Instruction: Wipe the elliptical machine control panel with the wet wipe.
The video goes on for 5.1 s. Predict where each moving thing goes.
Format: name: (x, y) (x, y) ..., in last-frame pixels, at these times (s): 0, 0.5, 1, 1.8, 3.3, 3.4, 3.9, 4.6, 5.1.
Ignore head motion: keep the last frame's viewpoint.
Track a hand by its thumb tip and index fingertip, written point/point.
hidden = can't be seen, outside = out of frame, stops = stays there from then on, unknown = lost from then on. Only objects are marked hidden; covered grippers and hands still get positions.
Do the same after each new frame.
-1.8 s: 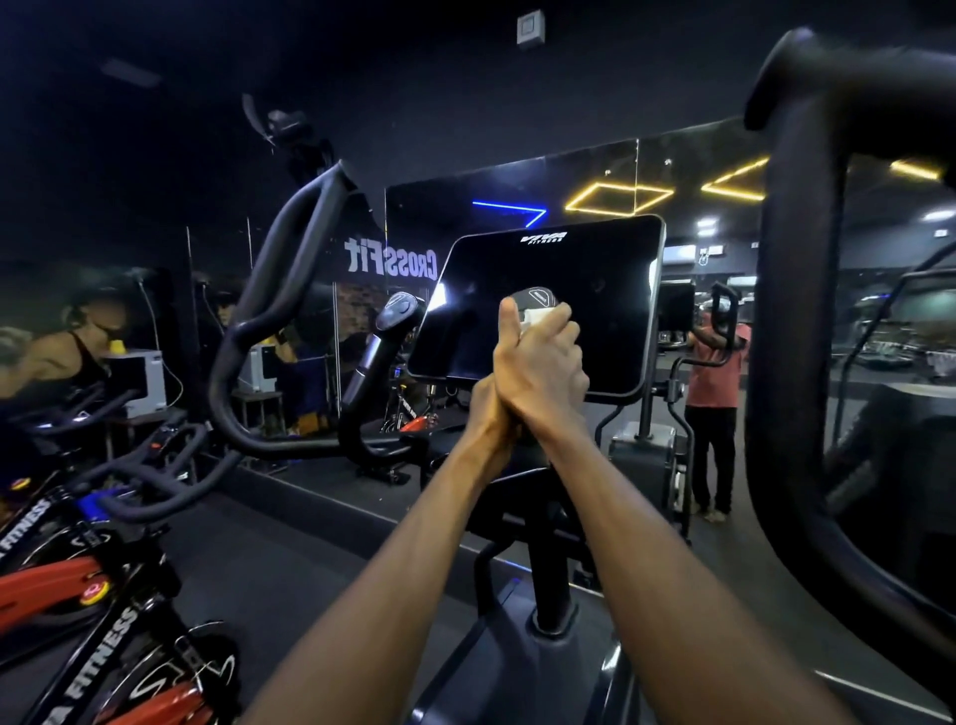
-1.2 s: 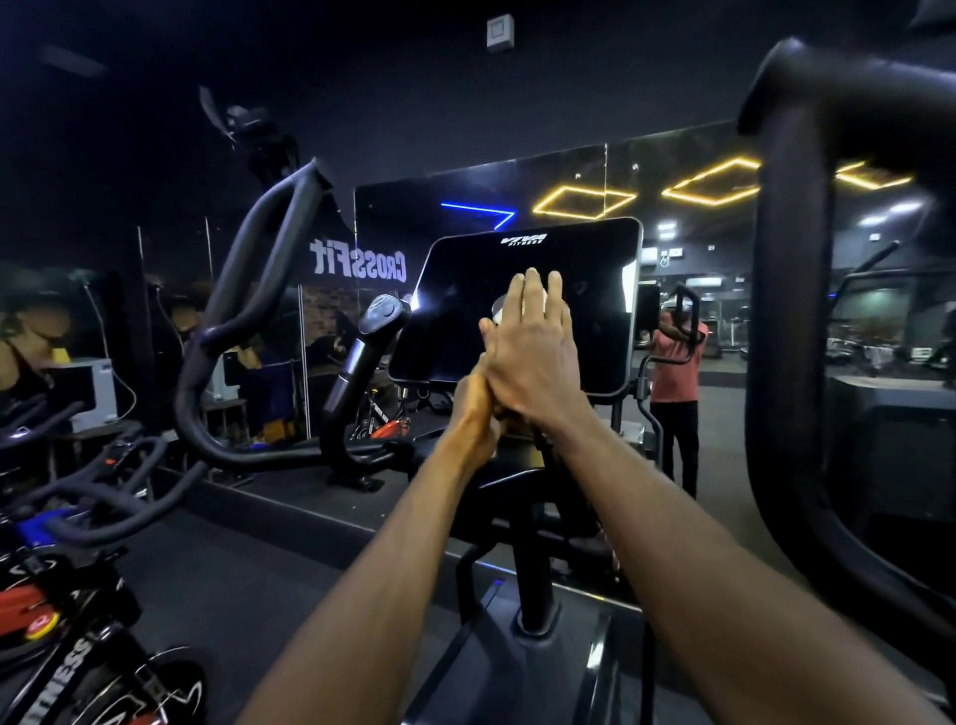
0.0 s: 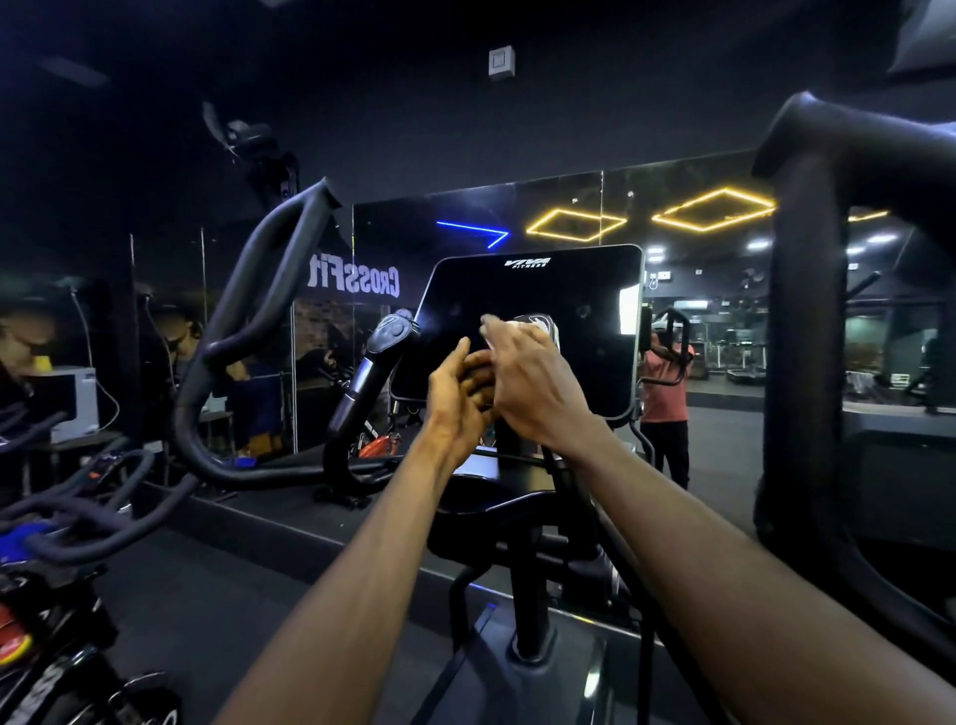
white wet wipe: hidden (519, 325) (549, 315) (546, 362) (595, 505) (593, 500) (595, 506) (604, 528) (590, 526)
left hand: (479, 345)/(502, 361) (510, 318)/(519, 320) (520, 311)/(562, 325) (555, 386)/(548, 345) (543, 485)/(580, 511) (540, 482)/(572, 509) (551, 522)/(579, 559) (540, 509)/(596, 509) (584, 548)/(586, 519)
right hand: (495, 369)/(484, 319) (569, 338)/(581, 336) (596, 336)/(582, 357) (614, 355)/(591, 376) (599, 491)/(595, 482) (600, 492)/(593, 483) (611, 502)/(602, 484) (641, 522)/(631, 515) (631, 536)/(619, 518)

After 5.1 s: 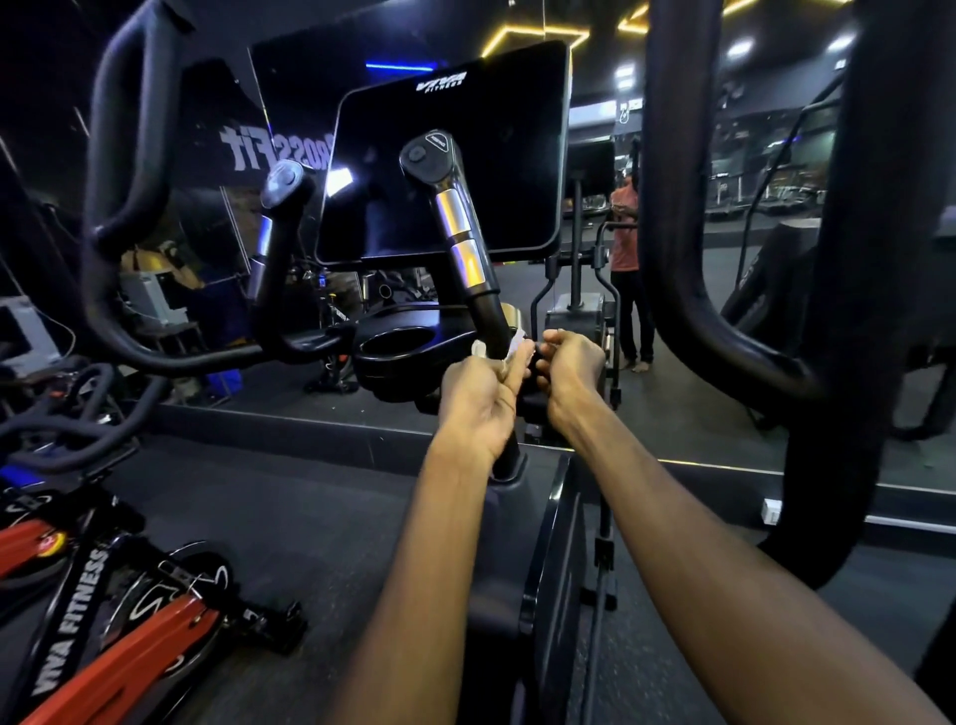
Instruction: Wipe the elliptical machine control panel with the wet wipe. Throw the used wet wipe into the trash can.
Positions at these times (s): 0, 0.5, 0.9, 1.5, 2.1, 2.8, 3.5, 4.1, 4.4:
white wet wipe: (512, 347) (471, 324) (495, 292) (492, 374) (495, 314) (513, 297) (465, 382) outside hidden
left hand: (506, 366)/(509, 342) (480, 347)/(490, 329) (449, 315)/(464, 286) (445, 287)/(457, 284) (452, 284)/(457, 291) (449, 290)/(460, 301) (451, 362)/(455, 358) (58, 718)/outside unknown
right hand: (555, 352)/(542, 337) (481, 307)/(488, 307) (514, 269)/(513, 271) (514, 351)/(512, 355) (513, 305)/(494, 331) (512, 285)/(503, 287) (459, 373)/(466, 348) outside unknown

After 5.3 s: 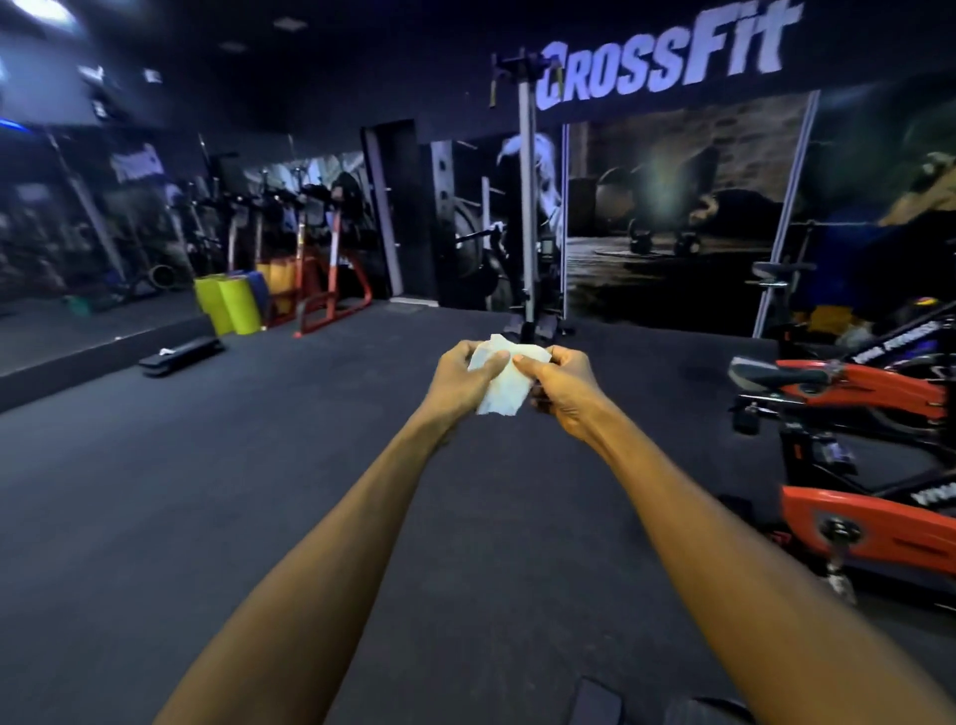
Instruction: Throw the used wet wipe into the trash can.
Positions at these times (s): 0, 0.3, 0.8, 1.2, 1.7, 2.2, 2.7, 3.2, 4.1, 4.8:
white wet wipe: (505, 374) (440, 350) (388, 310) (397, 287) (412, 277) (424, 274) (436, 274) (441, 276) (445, 278) (447, 284)
left hand: (499, 354)/(493, 355) (433, 339)/(431, 340) (376, 305)/(377, 305) (392, 276)/(397, 283) (408, 269)/(411, 273) (422, 270)/(423, 271) (433, 269)/(435, 272) (438, 273)/(440, 274) (443, 274)/(445, 275) (445, 280)/(447, 283)
right hand: (511, 357)/(517, 363) (446, 350)/(445, 339) (398, 309)/(394, 299) (405, 284)/(401, 283) (415, 281)/(414, 277) (426, 273)/(426, 270) (437, 273)/(437, 270) (442, 276)/(442, 274) (446, 277)/(448, 278) (447, 282)/(447, 280)

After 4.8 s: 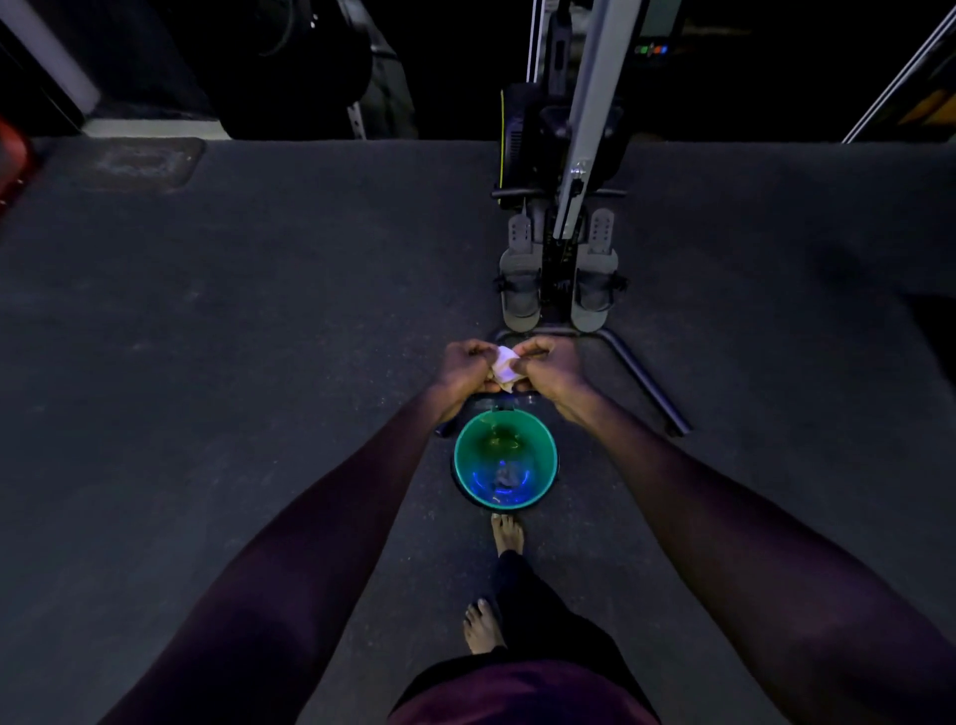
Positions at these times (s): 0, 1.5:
white wet wipe: (506, 366) (491, 444)
left hand: (494, 352)/(499, 355) (484, 395)/(488, 404)
right hand: (516, 369)/(513, 359) (526, 385)/(513, 383)

